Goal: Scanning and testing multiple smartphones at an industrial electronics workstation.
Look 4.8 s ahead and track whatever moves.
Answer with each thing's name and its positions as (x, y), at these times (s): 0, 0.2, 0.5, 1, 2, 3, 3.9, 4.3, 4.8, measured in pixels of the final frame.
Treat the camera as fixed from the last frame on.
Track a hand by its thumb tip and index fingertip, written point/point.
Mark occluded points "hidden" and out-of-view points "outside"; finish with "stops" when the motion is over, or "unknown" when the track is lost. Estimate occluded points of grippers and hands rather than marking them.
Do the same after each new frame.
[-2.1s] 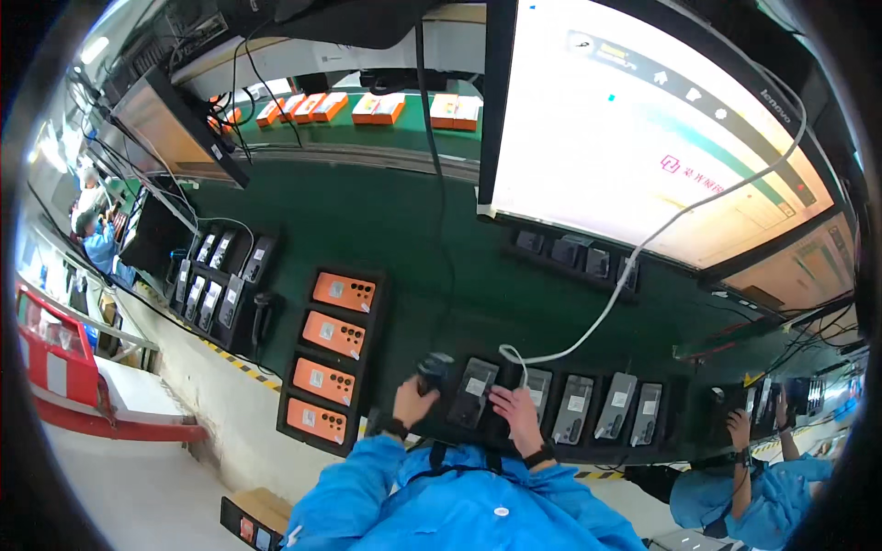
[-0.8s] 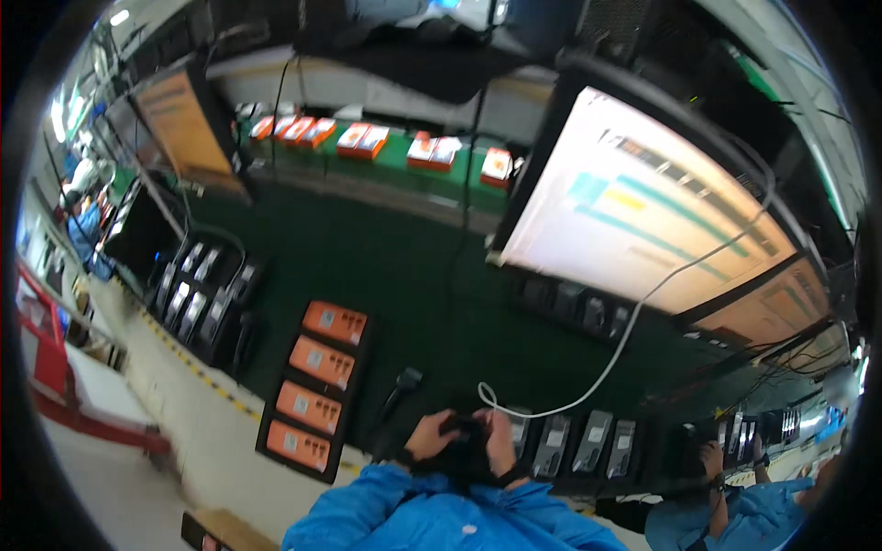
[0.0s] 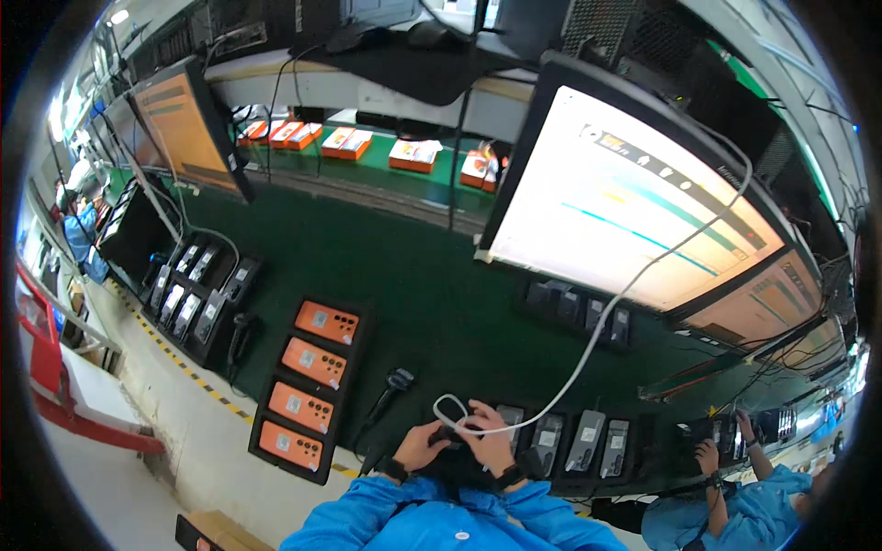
dark smartphone with label: (448, 434) (453, 432) (457, 410) (456, 420) hidden hidden hidden hidden hidden
white USB cable: (609, 306) (601, 296) (577, 288) (577, 288) hidden hidden hidden hidden hidden
dark smartphone with label: hidden hidden hidden hidden (150, 297) (153, 278) (164, 276) (143, 274) (135, 274)
white USB cable: hidden hidden hidden hidden (233, 167) (233, 167) (233, 167) (208, 193) (216, 189)
left hand: (448, 443)/(449, 430) (450, 437)/(449, 423) (451, 411)/(446, 393) (381, 541)/(378, 538) (269, 530)/(276, 530) (179, 317)/(175, 303) (187, 307)/(183, 301) (165, 312)/(174, 304) (143, 319)/(164, 307)
right hand: (460, 430)/(464, 421) (468, 431)/(472, 421) (492, 462)/(495, 454) (441, 479)/(439, 471) (230, 469)/(234, 464) (208, 340)/(211, 344) (199, 315)/(200, 318) (174, 289)/(181, 289) (181, 289)/(179, 297)

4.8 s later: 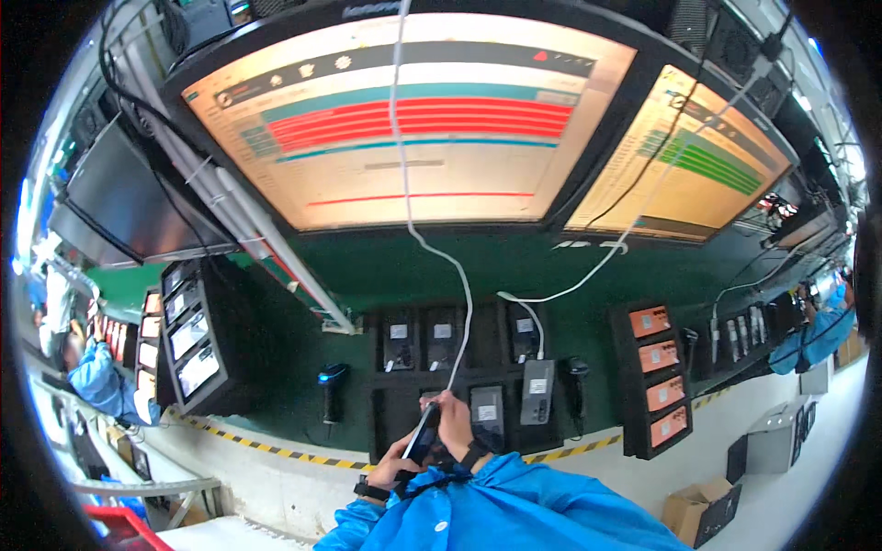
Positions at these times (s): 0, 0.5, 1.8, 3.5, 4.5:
dark smartphone with label: (422, 434) (393, 445) (434, 437) (396, 447) (398, 417)
white USB cable: (412, 227) (430, 220) (418, 228) (418, 228) (571, 202)
left hand: (418, 472)/(427, 431) (403, 474)/(402, 432) (436, 444)/(430, 427) (403, 469)/(391, 456) (400, 432)/(391, 421)
right hand: (446, 392)/(433, 403) (455, 401)/(446, 402) (445, 426)/(437, 424) (503, 302)/(501, 305) (525, 390)/(534, 395)

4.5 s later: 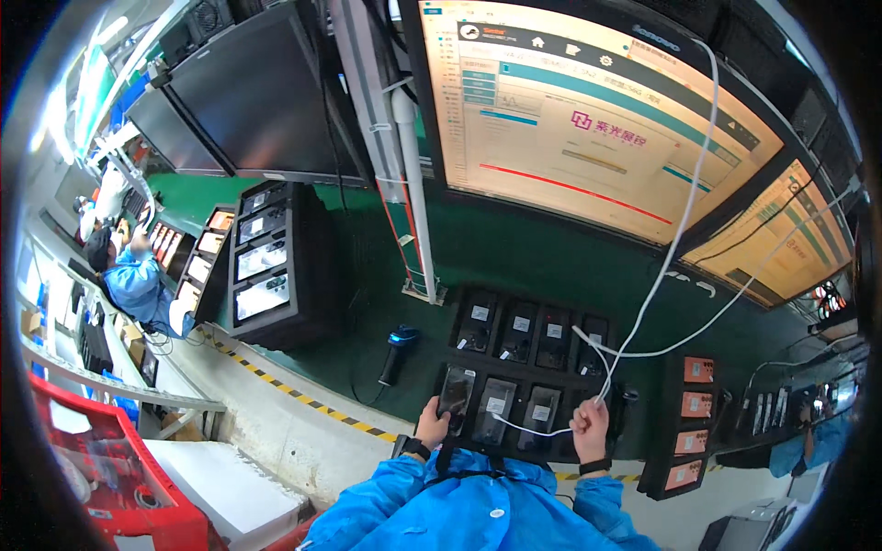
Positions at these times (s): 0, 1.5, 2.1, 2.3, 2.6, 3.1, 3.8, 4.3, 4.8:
white USB cable: (675, 241) (561, 241) (590, 214) (601, 215) (574, 216) (548, 225) (566, 213) stops
blue and black barcode scanner: (397, 353) (476, 422) (409, 371) (415, 351) stops
dark smartphone with label: (493, 410) (493, 410) (493, 410) (494, 413) (514, 422) (511, 422) (497, 394) stops
black barcode scanner: (623, 411) (623, 411) (623, 411) (623, 411) (623, 411) (623, 411) (628, 415) (565, 447) (627, 427)
left hand: (447, 413)/(441, 400) (469, 442)/(462, 430) (411, 390)/(399, 375) (429, 374)/(415, 352) (506, 422)/(508, 407) (505, 426)/(507, 412) (472, 401)/(474, 389) (501, 423)/(505, 418) (534, 434)/(534, 410)
right hand: (587, 402)/(592, 408) (535, 394)/(520, 405) (494, 400)/(508, 404) (503, 408)/(520, 407) (534, 400)/(525, 403) (516, 414)/(518, 408) (615, 437)/(617, 425) (553, 471)/(554, 450) (613, 443)/(617, 435)

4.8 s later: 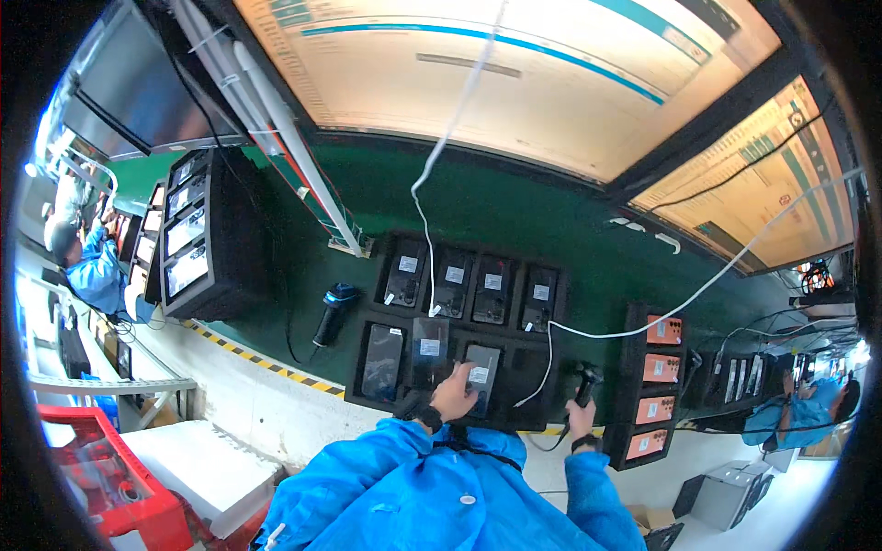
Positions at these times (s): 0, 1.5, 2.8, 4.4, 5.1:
white USB cable: (682, 306) (642, 272) (594, 270) (594, 270) hidden
dark smartphone with label: (478, 379) (487, 398) (485, 363) (485, 363) hidden
left hand: (476, 395)/(476, 369) (481, 398)/(487, 384) (411, 418)/(408, 409) (581, 471)/(582, 464) (700, 469)/(700, 468)
right hand: (569, 404)/(574, 395) (497, 390)/(501, 378) (565, 305)/(572, 293) (600, 464)/(596, 457) (623, 511)/(614, 510)

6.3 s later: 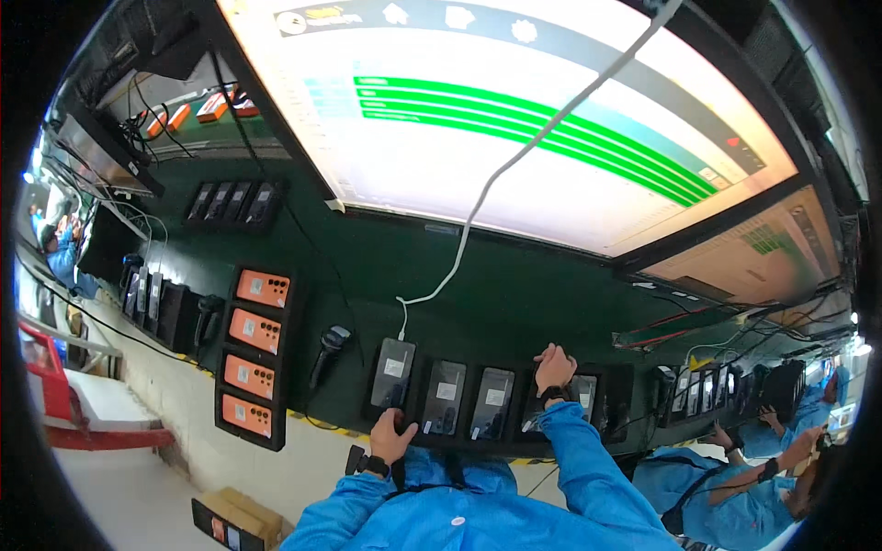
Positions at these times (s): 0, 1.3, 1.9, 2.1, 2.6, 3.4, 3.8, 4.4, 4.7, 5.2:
black barcode scanner: hidden (595, 395) (580, 399) (568, 395) (591, 312) (547, 426) (556, 416) (576, 393) stops
dark smartphone with label: hidden (529, 413) (529, 413) (529, 413) (529, 413) (529, 413) (521, 408) (546, 415) (543, 427) (540, 425)
black USB cable: hidden hidden hidden hidden hidden hidden hidden (561, 391) (553, 410) (555, 399)
left hand: (416, 426)/(400, 414) (452, 429)/(448, 419) (436, 420)/(437, 415) (425, 432)/(426, 427) (423, 452)/(423, 447) (488, 411)/(492, 405) (518, 420)/(510, 400) (525, 417)/(528, 403) (525, 428)/(527, 415) (467, 411)/(467, 394)
right hand: (544, 352)/(547, 358) (576, 374)/(596, 364) (569, 405)/(591, 406) (555, 399)/(574, 399) (578, 313)/(586, 317) (540, 432)/(547, 430) (549, 415)/(555, 414) (560, 396)/(555, 393) (552, 417)/(550, 411) (553, 403)/(550, 402)

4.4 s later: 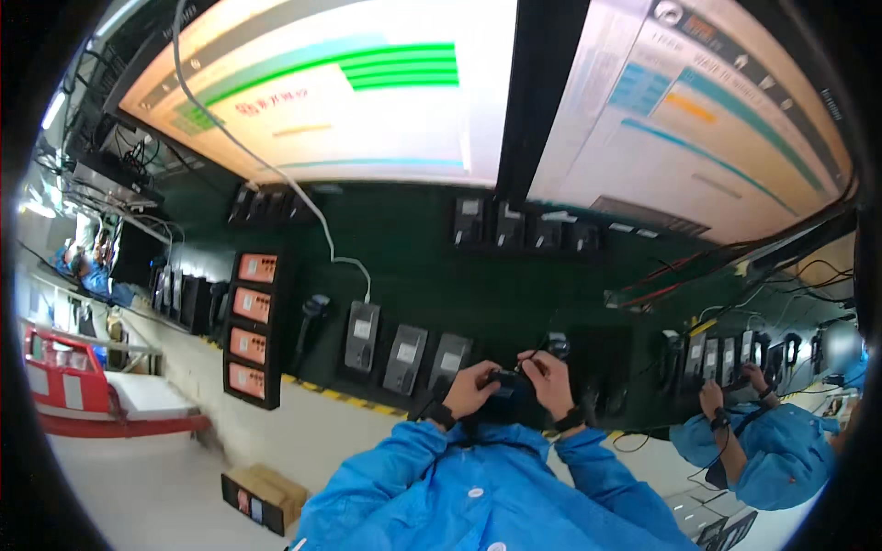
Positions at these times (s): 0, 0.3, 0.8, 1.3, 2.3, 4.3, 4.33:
dark smartphone with label: (361, 336) (361, 336) (361, 336) (374, 332) (351, 351) stops
white USB cable: (262, 163) (262, 163) (262, 163) (262, 163) (262, 163) (260, 206) (258, 208)
dark smartphone with label: (506, 383) (499, 395) (501, 394) (499, 366) stops
black USB cable: (531, 358) (516, 378) (524, 367) hidden hidden hidden hidden
dark smartphone with label: (404, 360) (404, 360) (404, 360) (404, 360) (404, 360) (408, 377) (407, 376)
left hand: (497, 386)/(500, 371) (493, 398)/(496, 383) (430, 377)/(431, 359) (384, 338)/(368, 318) (333, 338)/(323, 334) (401, 378)/(402, 363) (401, 378)/(402, 363)
right hand: (529, 363)/(524, 360) (515, 386)/(513, 379) (522, 371)/(520, 370) (441, 323)/(448, 314) (454, 356)/(454, 355) (411, 369)/(411, 364) (410, 370)/(410, 364)

